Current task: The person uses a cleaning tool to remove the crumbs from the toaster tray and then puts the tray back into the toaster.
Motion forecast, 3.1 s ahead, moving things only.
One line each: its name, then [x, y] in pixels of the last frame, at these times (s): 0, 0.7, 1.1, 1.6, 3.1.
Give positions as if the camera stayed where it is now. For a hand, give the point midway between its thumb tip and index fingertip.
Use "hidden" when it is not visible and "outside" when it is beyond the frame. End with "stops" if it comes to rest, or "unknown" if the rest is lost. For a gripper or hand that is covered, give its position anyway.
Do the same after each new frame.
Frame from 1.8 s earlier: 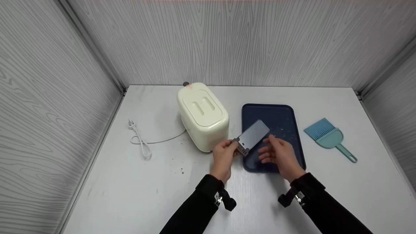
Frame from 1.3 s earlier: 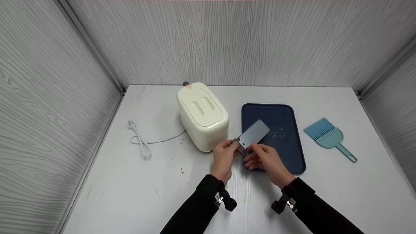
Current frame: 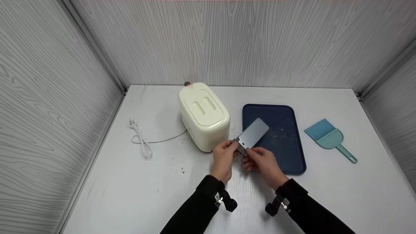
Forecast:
left hand: [236, 140] [238, 145] [243, 152] [245, 152] [195, 99]
right hand: [244, 148] [248, 145] [251, 143] [253, 144] [264, 152]

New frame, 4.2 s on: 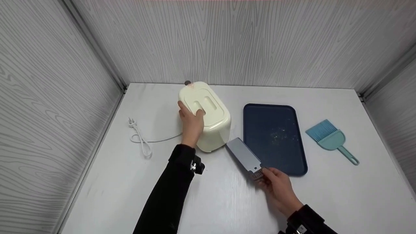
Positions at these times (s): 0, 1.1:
metal toaster crumb tray with gray handle: [245, 157] [231, 162]
right hand: [260, 166] [244, 170]

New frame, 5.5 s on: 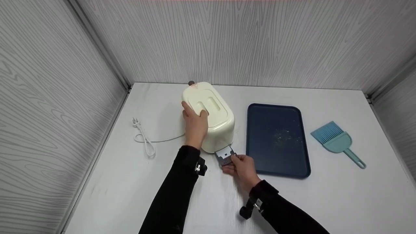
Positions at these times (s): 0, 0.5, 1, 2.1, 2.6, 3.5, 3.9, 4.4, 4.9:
right hand: [228, 154] [226, 151] [225, 150] [224, 148] [223, 146] stops

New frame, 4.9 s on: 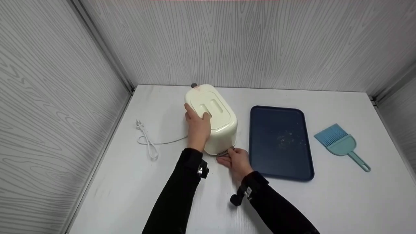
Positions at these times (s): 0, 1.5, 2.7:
right hand: [225, 147] [232, 137] [229, 138]

